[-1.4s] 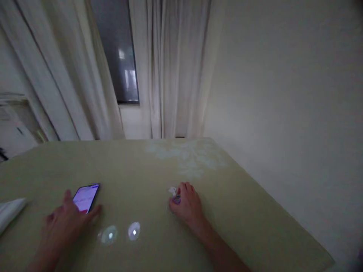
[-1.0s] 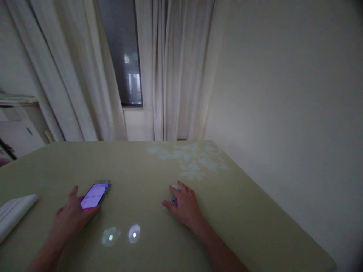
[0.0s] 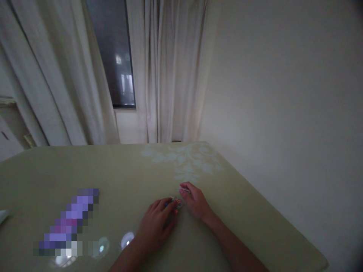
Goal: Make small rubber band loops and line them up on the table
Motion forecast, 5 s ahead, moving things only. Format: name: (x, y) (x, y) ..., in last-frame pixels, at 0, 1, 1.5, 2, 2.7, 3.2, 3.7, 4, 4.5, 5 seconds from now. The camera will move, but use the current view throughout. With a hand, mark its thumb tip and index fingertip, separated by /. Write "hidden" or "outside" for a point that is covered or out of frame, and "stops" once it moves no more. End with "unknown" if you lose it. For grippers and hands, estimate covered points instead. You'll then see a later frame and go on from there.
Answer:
small clear plastic box: (176, 203) (169, 199) (163, 197) (155, 192) (148, 186) (140, 183) (140, 188) (168, 199) (185, 199) (191, 212)
bunch of colorful rubber bands and beads: (177, 203) (169, 198) (164, 197) (154, 195) (156, 200) (154, 205) (167, 211) (167, 211) (165, 205) (158, 201)
left hand: (172, 217)/(178, 203) (167, 212)/(163, 192) (165, 206)/(160, 190) (151, 199)/(154, 189) (148, 192)/(145, 188) (138, 188)/(135, 184) (141, 187)/(135, 184) (163, 200)/(162, 199) (158, 209)/(161, 206) (169, 220)/(173, 213)
right hand: (181, 190)/(179, 187) (173, 203)/(174, 193) (171, 204)/(167, 190) (154, 198)/(152, 187) (159, 192)/(157, 189) (146, 209)/(148, 196) (171, 193)/(165, 193) (173, 191)/(172, 190) (187, 192)/(186, 195) (190, 205)/(189, 209)

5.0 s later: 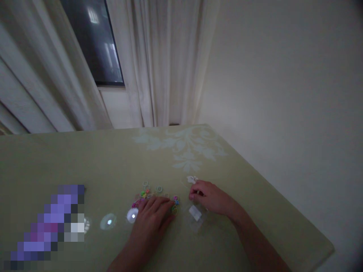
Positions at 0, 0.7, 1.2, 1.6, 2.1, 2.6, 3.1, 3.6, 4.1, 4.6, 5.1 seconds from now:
small clear plastic box: (196, 216) (183, 232) stops
left hand: (169, 212)/(174, 204) (156, 202)/(160, 204) (162, 203)/(164, 205) (174, 220)/(176, 226) (172, 218)/(180, 221) (156, 202)/(161, 202) (159, 211)/(161, 216) (156, 208)/(159, 213) (153, 197)/(156, 191) (151, 195)/(153, 192) (167, 204)/(167, 202)
right hand: (192, 196)/(191, 200) (176, 199)/(175, 198) (179, 196)/(179, 195) (175, 198)/(173, 196) (175, 198)/(173, 193) (177, 186)/(171, 180) (175, 186)/(176, 185) (179, 193)/(180, 192) (185, 185)/(184, 187) (168, 218)/(167, 220) (166, 207)/(165, 202)

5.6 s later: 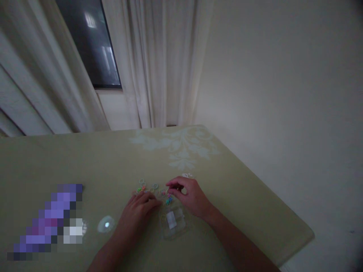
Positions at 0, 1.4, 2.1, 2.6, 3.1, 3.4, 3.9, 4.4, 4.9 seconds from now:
left hand: (154, 204)/(161, 205) (157, 190)/(159, 193) (156, 194)/(158, 196) (163, 197)/(159, 199) (147, 193)/(148, 192) (150, 198)/(151, 197) (147, 193)/(148, 198) (156, 194)/(158, 198) (149, 196)/(154, 192)
right hand: (168, 191)/(166, 188) (169, 196)/(169, 196) (169, 201)/(166, 203) (161, 198)/(162, 192) (164, 205)/(165, 204) (164, 215)/(163, 212) (165, 200)/(164, 199) (164, 197)/(164, 197) (164, 214)/(163, 210)

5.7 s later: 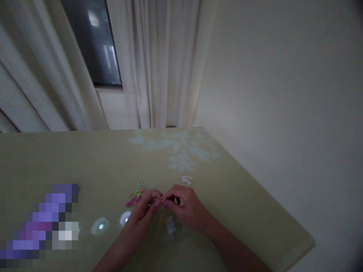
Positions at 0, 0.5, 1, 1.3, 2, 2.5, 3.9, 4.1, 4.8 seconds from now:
left hand: (159, 199)/(161, 201) (143, 195)/(144, 195) (145, 197)/(148, 196) (135, 189)/(134, 187) (141, 197)/(142, 192) (139, 198)/(138, 190) (139, 196)/(145, 191) (138, 197)/(142, 200) (146, 198)/(152, 195)
right hand: (161, 203)/(160, 203) (163, 207)/(162, 205) (164, 216)/(162, 214) (166, 212)/(163, 213) (164, 212)/(162, 212) (166, 195)/(165, 194) (166, 200)/(162, 198) (169, 199)/(167, 197) (166, 196)/(165, 198)

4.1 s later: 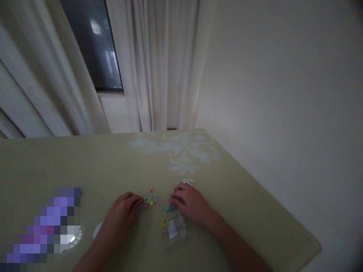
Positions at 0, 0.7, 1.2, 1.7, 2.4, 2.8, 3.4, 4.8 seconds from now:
left hand: (139, 200)/(143, 203) (148, 201)/(153, 198) (148, 200)/(153, 196) (150, 200)/(149, 201) (163, 211)/(162, 213) (159, 219)/(160, 225) (171, 262)/(171, 252) (140, 196)/(143, 198)
right hand: (170, 201)/(169, 199) (167, 198)/(167, 200) (172, 197)/(170, 198) (168, 220)/(168, 218) (166, 213)/(165, 213) (172, 206)/(172, 207) (178, 211)/(177, 211) (170, 200)/(168, 199)

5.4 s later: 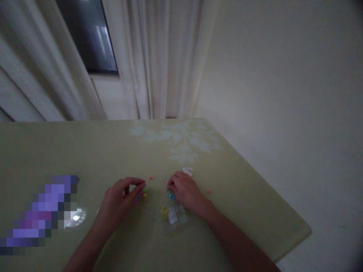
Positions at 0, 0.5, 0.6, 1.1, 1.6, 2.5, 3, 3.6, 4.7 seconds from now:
left hand: (144, 184)/(143, 184) (156, 194)/(154, 195) (157, 196)/(155, 197) (163, 202)/(162, 206) (163, 200)/(161, 203) (149, 195)/(150, 196) (151, 211)/(153, 216) (164, 203)/(165, 207) (145, 186)/(145, 187)
right hand: (168, 186)/(169, 188) (171, 186)/(172, 187) (172, 185)/(173, 187) (175, 184)/(175, 186) (172, 195)/(173, 196) (184, 216)/(181, 217) unknown

